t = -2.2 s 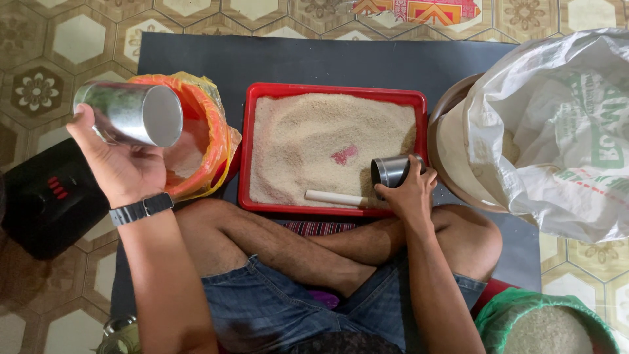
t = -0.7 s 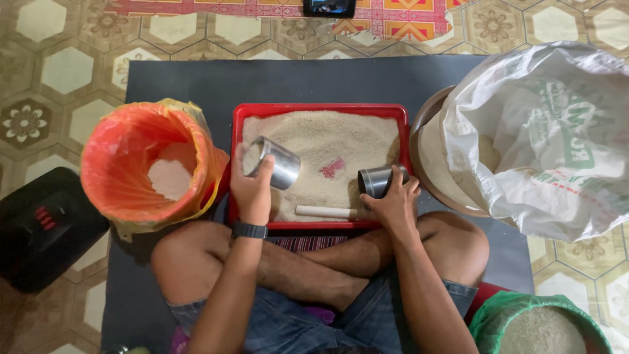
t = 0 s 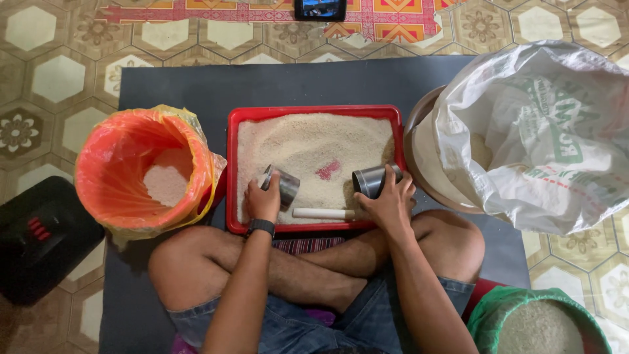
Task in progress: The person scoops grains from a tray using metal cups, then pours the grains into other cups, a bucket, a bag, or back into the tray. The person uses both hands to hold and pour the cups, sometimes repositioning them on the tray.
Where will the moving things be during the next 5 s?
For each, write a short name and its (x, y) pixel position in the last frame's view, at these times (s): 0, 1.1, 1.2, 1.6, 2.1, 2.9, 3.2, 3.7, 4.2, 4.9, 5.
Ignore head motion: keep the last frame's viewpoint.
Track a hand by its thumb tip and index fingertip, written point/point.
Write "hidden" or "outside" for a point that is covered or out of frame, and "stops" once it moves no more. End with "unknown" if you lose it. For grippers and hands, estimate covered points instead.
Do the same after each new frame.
small shiny steel cup: (280, 185) (292, 178) (291, 177) (280, 169) (268, 181) (283, 161) (315, 159) (330, 161) (324, 163) stops
large dark steel cup: (375, 181) (344, 177) (334, 179) (352, 154) (334, 142) (346, 160) (368, 145) (371, 144) (368, 142) (362, 133) (363, 132)
left hand: (277, 173)/(257, 180) (310, 194)/(276, 165) (311, 185)/(275, 165) (301, 176)/(269, 169) (302, 193)/(255, 171) (290, 162)/(264, 152) (323, 171)/(324, 161) (332, 197)/(335, 175) (333, 214)/(334, 182) (338, 214)/(335, 179) (338, 213)/(337, 179)
right hand: (355, 196)/(388, 168) (321, 196)/(358, 165) (311, 196)/(348, 165) (336, 170)/(371, 140) (325, 167)/(340, 128) (357, 163)/(365, 153) (374, 154)/(393, 139) (360, 162)/(403, 130) (352, 169)/(394, 127) (346, 165)/(382, 115) (347, 166)/(383, 114)

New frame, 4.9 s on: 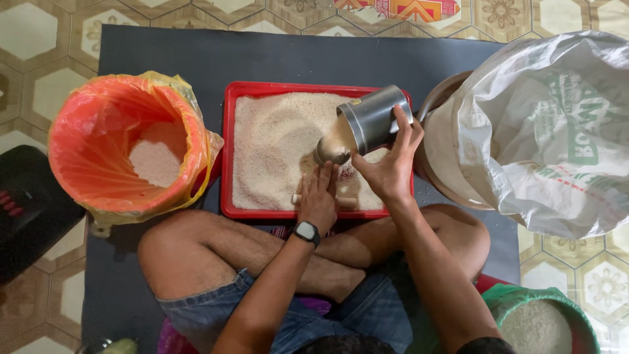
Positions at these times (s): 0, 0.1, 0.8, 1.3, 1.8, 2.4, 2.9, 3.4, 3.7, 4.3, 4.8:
large dark steel cup: (374, 120) (375, 119) (377, 117) (374, 119) (373, 127) (348, 178) (344, 180) (379, 149) (381, 141) (384, 163) (383, 161)
white leveling rod: (327, 202) (327, 202) (327, 202) (329, 198) (268, 170) (258, 171) (258, 171) (265, 169) (279, 163) (335, 124) (328, 182)
left hand: (334, 200)/(335, 165) (335, 199)/(337, 166) (331, 194)/(332, 167) (324, 195)/(325, 191) (271, 179)/(264, 169) (296, 177)/(277, 176) (329, 169)/(323, 161) (267, 179)/(261, 164) (281, 175)/(272, 158) (324, 132)/(330, 121) (309, 190)/(323, 177)
right hand: (353, 152)/(397, 103) (354, 153)/(399, 101) (357, 156)/(397, 104) (357, 156)/(392, 102) (363, 162)/(384, 108) (321, 191)/(365, 163) (328, 191)/(365, 173) (354, 167)/(405, 132) (355, 159)/(403, 124) (361, 177)/(400, 151) (359, 174)/(398, 150)

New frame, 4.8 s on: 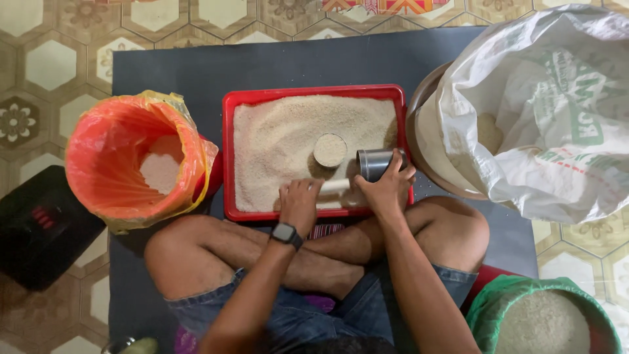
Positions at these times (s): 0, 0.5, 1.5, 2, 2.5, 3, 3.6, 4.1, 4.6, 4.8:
small shiny steel cup: (329, 151) (333, 152) (134, 146) (102, 152) (108, 150) (106, 147) (148, 149) (269, 170) (288, 174) (281, 171)
large dark steel cup: (380, 163) (379, 166) (375, 166) (374, 166) (374, 167) (376, 168) (377, 168) (378, 166) (334, 153) (317, 157)
white leveling rod: (322, 188) (313, 201) stops
left hand: (309, 196)/(323, 182) (343, 171)/(322, 135) (118, 141)/(77, 135) (58, 154)/(77, 142) (54, 152)/(83, 138) (51, 150)/(83, 133) (114, 138)/(102, 139) (260, 157)/(244, 164) (302, 188)/(264, 160) (300, 178)/(259, 167)
right hand: (357, 178)/(395, 150) (357, 179)/(395, 153) (357, 180)/(393, 151) (355, 181)/(392, 152) (355, 182)/(392, 152) (356, 183)/(393, 153) (354, 180)/(393, 155) (353, 178)/(394, 153) (313, 176)/(343, 145) (306, 183)/(328, 143)

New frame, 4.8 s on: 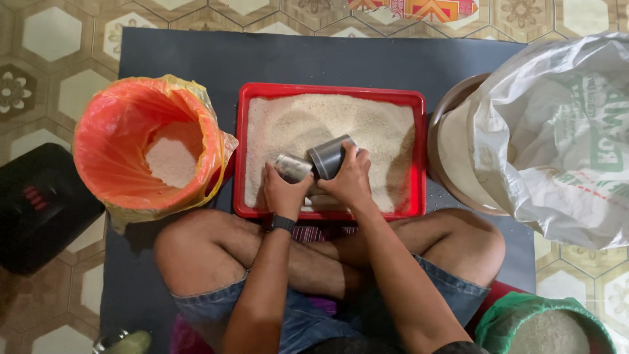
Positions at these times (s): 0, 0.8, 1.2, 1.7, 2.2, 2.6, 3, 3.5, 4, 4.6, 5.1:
small shiny steel cup: (293, 168) (281, 172) (298, 162) (324, 139) (337, 152) stops
large dark steel cup: (332, 156) (338, 141) (335, 156) (383, 135) (390, 131) (386, 129) (380, 121) (378, 119) (379, 115) (373, 117) (363, 104)
white leveling rod: (320, 200) (320, 200) (320, 200) (320, 200) (320, 200) (320, 200) (320, 200) (320, 200) (320, 200) (320, 200) (335, 200)
left hand: (312, 177)/(268, 161) (306, 175)/(260, 160) (320, 161)/(275, 149) (331, 152)/(329, 136) (337, 195)/(340, 166) (337, 201)/(342, 170) (337, 203)/(341, 168) (338, 201)/(341, 168) (340, 198)/(343, 167) (344, 197)/(345, 165) (342, 193)/(339, 177)
right hand: (319, 182)/(344, 144) (327, 171)/(344, 132) (328, 170)/(345, 138) (393, 148)/(409, 128) (381, 154)/(429, 121) (366, 158)/(415, 118) (362, 154)/(405, 106) (361, 155)/(400, 102) (363, 154)/(400, 99) (361, 157)/(391, 103) (369, 136)/(366, 94)

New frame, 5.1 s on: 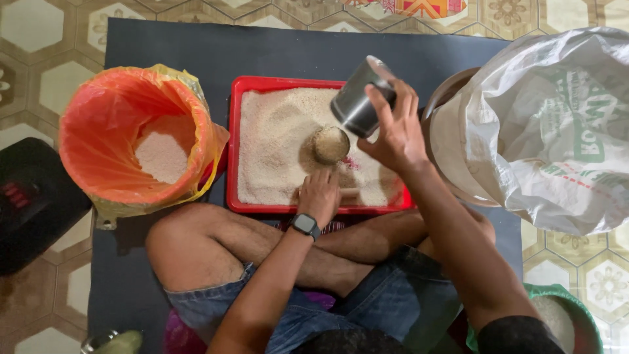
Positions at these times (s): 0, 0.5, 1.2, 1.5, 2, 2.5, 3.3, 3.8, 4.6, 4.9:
small shiny steel cup: (331, 145) (331, 145) (331, 145) (331, 145) (331, 145) (331, 145) (331, 145) (331, 145) (322, 150) (319, 150)
large dark steel cup: (363, 98) (384, 112) (364, 179) (321, 180) (345, 178) (378, 152) (380, 157) (381, 158) (383, 164) (382, 166)
white leveling rod: (332, 194) (334, 192) (275, 165) (275, 165) (275, 165) (283, 168) (317, 121) (330, 171) (317, 194) (317, 194)
left hand: (337, 188)/(334, 172) (330, 189)/(331, 187) (291, 182)/(278, 182) (293, 171)/(291, 183) (330, 165)/(331, 156) (283, 176)/(278, 163) (313, 136)/(312, 119) (316, 180)/(326, 164) (330, 169)/(306, 134) (330, 167)/(303, 131)
right hand: (366, 131)/(367, 88) (386, 144)/(384, 97) (342, 188)/(381, 158) (299, 193)/(338, 166) (335, 185)/(368, 173) (355, 171)/(404, 136) (384, 156)/(398, 159) (387, 164)/(389, 165) (366, 176)/(361, 193) (362, 177)/(351, 192)

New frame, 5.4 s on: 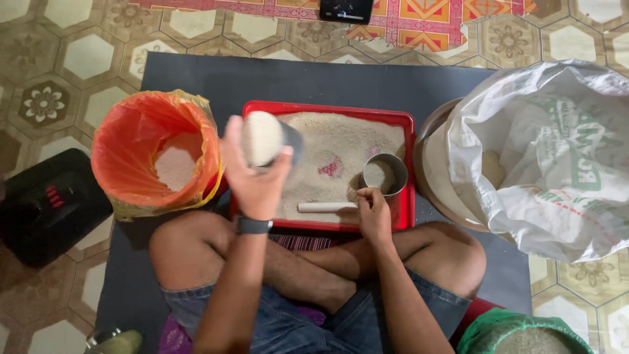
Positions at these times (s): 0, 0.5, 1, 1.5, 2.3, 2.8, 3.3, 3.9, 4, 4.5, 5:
small shiny steel cup: (271, 141) (158, 146) (146, 144) (147, 138) (197, 139) (279, 180) (297, 183) (314, 174) (313, 172) (347, 161) (355, 158)
large dark steel cup: (384, 176) (384, 176) (384, 176) (384, 176) (384, 176) (384, 170) (352, 162) (371, 167) (373, 161) (398, 136) (390, 126)
left hand: (290, 149)/(237, 118) (138, 141)/(113, 132) (114, 137)/(126, 126) (107, 134)/(121, 122) (183, 126)/(154, 122) (277, 166)/(258, 172) (310, 202)/(279, 166) (319, 173)/(293, 168) (316, 174)/(289, 168) (354, 173)/(355, 148) (354, 200)/(360, 174)
right hand: (360, 201)/(357, 193) (355, 200)/(352, 199) (353, 200)/(356, 213) (419, 217)/(382, 224) (376, 192)/(370, 200) (387, 172)/(391, 181) (355, 173)/(368, 174) (380, 182)/(380, 180) (381, 177)/(375, 174) (389, 155)/(424, 142) (377, 157)/(438, 117)

